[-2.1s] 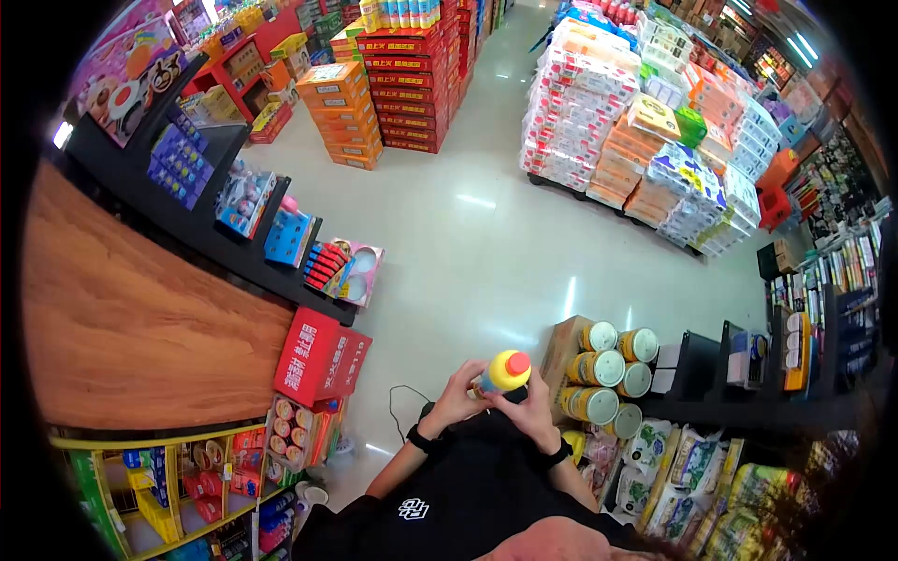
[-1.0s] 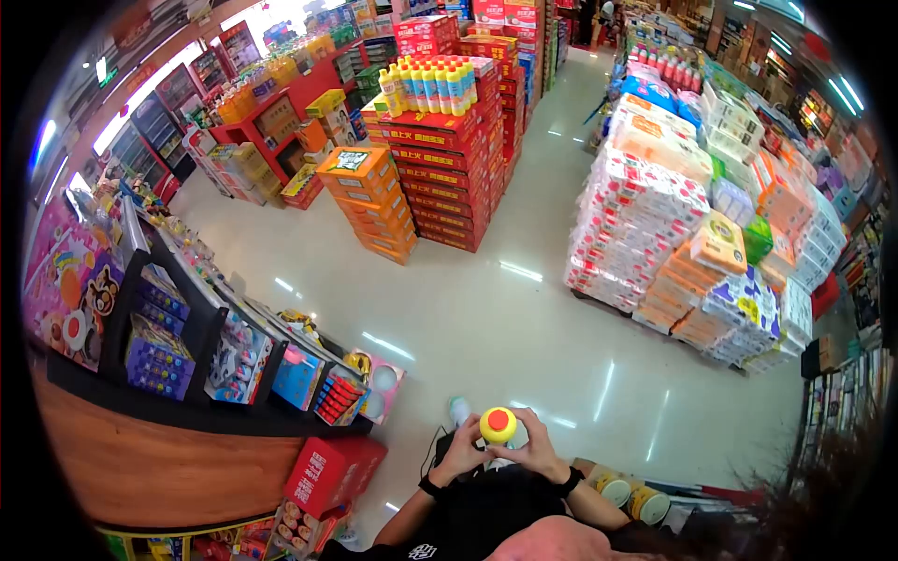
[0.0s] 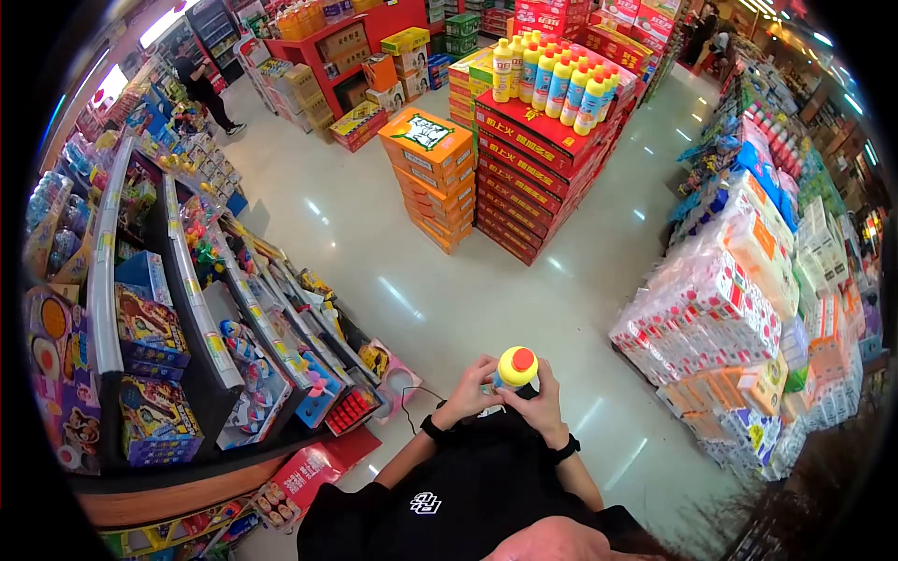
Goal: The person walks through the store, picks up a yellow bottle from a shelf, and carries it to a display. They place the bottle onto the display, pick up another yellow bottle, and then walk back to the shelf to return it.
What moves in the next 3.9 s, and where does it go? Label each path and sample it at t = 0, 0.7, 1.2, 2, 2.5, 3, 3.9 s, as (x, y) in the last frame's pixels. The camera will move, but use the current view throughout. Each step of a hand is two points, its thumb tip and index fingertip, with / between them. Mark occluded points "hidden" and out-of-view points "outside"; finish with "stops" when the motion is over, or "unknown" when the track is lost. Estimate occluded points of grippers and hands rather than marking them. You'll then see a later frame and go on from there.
yellow detergent bottle with red cap: (514, 370) (528, 226) (540, 169) (538, 101) (528, 79) (528, 67) (523, 66)
left hand: (509, 395)/(510, 362) (524, 261)/(520, 235) (543, 201)/(534, 188) (533, 130)/(524, 121) (523, 112)/(523, 104) (518, 107)/(519, 97) (516, 120)/(525, 107)
right hand: (503, 388)/(521, 360) (520, 241)/(532, 216) (538, 183)/(550, 160) (532, 104)/(545, 90) (521, 82)/(534, 74) (518, 81)/(536, 74) (514, 82)/(533, 74)

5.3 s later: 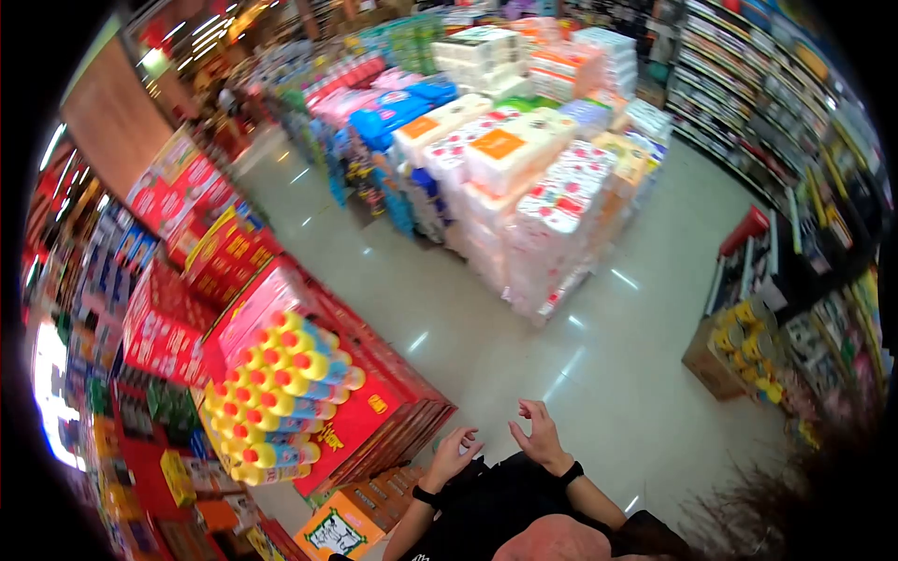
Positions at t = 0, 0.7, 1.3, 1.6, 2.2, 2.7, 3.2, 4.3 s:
left hand: (483, 446)/(477, 430) (631, 444)/(634, 431) (728, 420)/(732, 412) (750, 412)/(753, 407) (777, 434)/(777, 431) (792, 458)/(792, 456) (804, 453)/(805, 452) (832, 441)/(831, 437)
right hand: (511, 425)/(521, 402) (665, 452)/(683, 442) (733, 439)/(747, 438) (754, 429)/(766, 431) (782, 453)/(789, 458) (793, 473)/(799, 478) (806, 465)/(811, 470) (832, 448)/(835, 454)

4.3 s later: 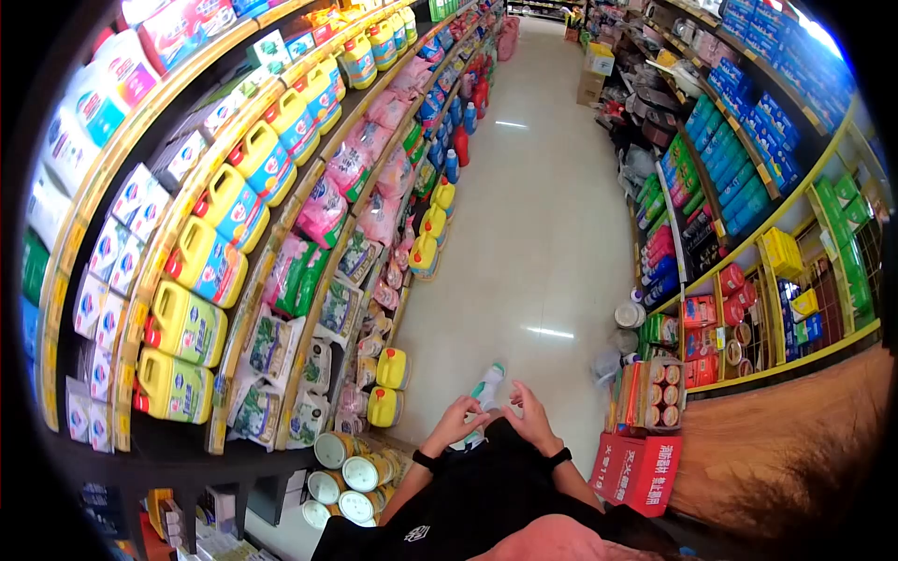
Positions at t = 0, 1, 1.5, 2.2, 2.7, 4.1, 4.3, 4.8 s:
left hand: (488, 417)/(479, 412) (526, 285)/(513, 281) (544, 243)/(532, 241) (542, 168)/(534, 168) (529, 159)/(525, 156) (523, 104)/(521, 105) (516, 100)/(514, 100) (500, 70)/(498, 71)
right hand: (502, 408)/(514, 381) (545, 268)/(559, 251) (557, 236)/(570, 224) (549, 161)/(557, 150) (542, 155)/(549, 144) (543, 102)/(549, 98) (535, 97)/(540, 93) (503, 64)/(504, 60)

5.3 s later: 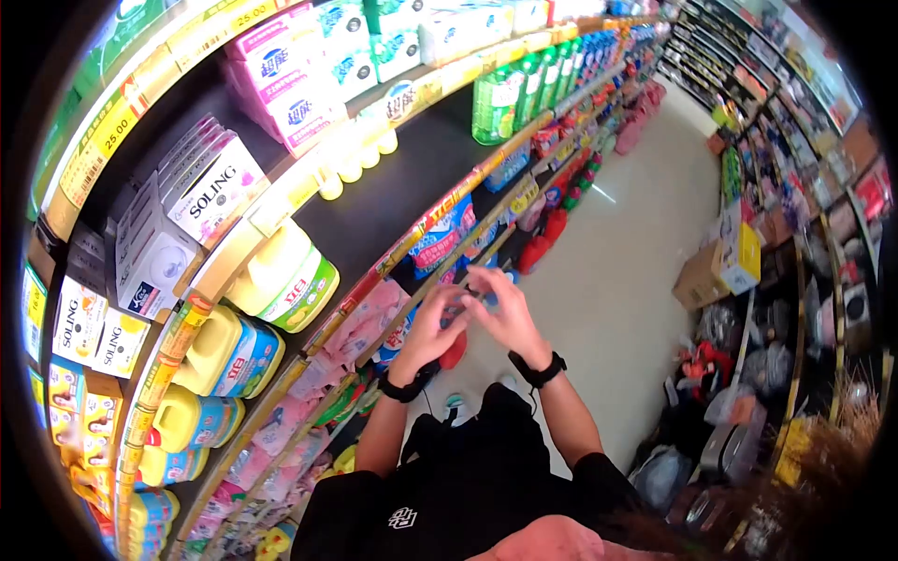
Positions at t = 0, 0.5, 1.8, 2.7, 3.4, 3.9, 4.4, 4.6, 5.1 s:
yellow detergent bottle with red cap: (384, 139) hidden (440, 165) (548, 475) outside outside outside outside outside
left hand: (468, 316)/(464, 293) (417, 203)/(401, 187) (448, 213)/(400, 195) (560, 460)/(523, 489) (480, 549)/outside outside outside outside outside
right hand: (468, 301)/(472, 270) (403, 150)/(399, 135) (438, 187)/(424, 151) (570, 482)/(538, 489) outside outside outside outside outside

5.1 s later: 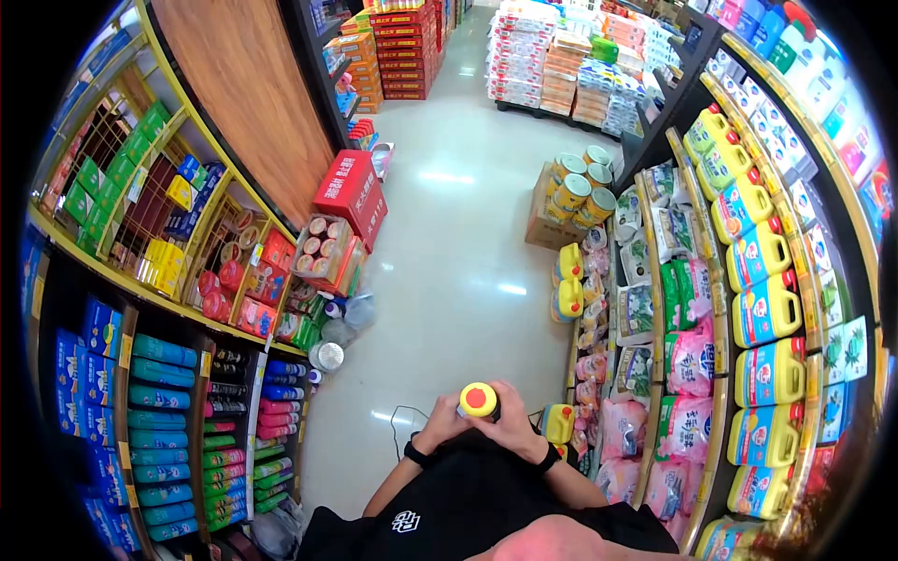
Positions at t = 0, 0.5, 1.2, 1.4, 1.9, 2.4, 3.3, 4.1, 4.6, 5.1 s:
yellow detergent bottle with red cap: (477, 403) (469, 308) (474, 199) (473, 184) (463, 120) (444, 93) (449, 65) (438, 44) (421, 31) (417, 25)
left hand: (483, 417)/(480, 395) (476, 327)/(471, 310) (473, 216)/(470, 201) (471, 203)/(467, 192) (460, 130)/(459, 120) (445, 102)/(443, 94) (448, 71)/(447, 67) (436, 50)/(435, 50) (420, 37)/(419, 36) (417, 29)/(416, 28)
right hand: (469, 417)/(485, 382) (462, 317)/(474, 285) (466, 194)/(475, 173) (465, 175)/(474, 158) (455, 118)/(463, 105) (438, 90)/(444, 76) (443, 57)/(451, 50) (431, 38)/(438, 34) (415, 24)/(420, 21) (413, 18)/(417, 15)

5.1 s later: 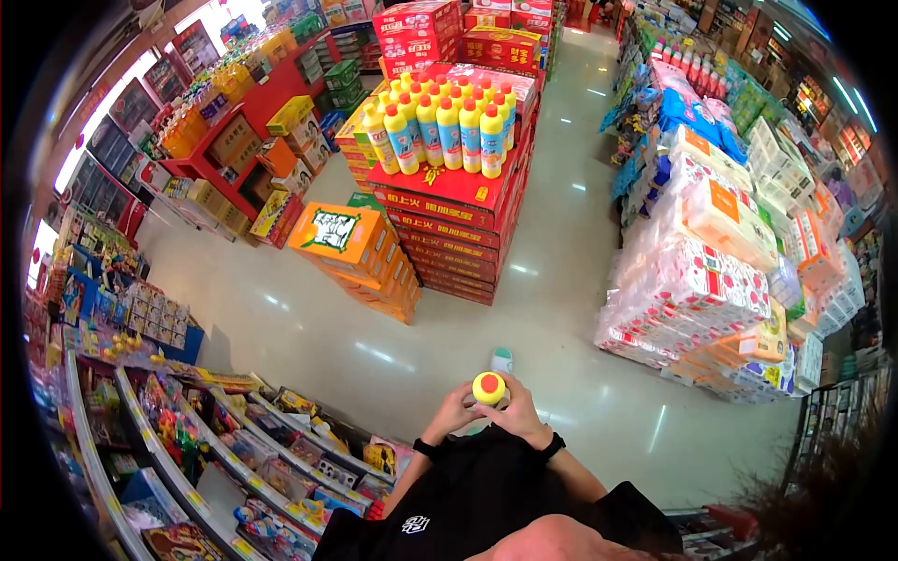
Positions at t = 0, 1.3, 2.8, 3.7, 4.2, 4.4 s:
yellow detergent bottle with red cap: (488, 390) (465, 160) (425, 141) (417, 137) stops
left hand: (487, 412)/(486, 383) (471, 213)/(464, 191) (427, 181)/(429, 184) (427, 188)/(429, 189) (427, 186)/(428, 184) (433, 199)/(433, 204)
right hand: (477, 406)/(492, 373) (460, 188)/(469, 162) (425, 170)/(441, 165) (439, 186)/(440, 163) (455, 228)/(457, 212) (485, 298)/(494, 285)

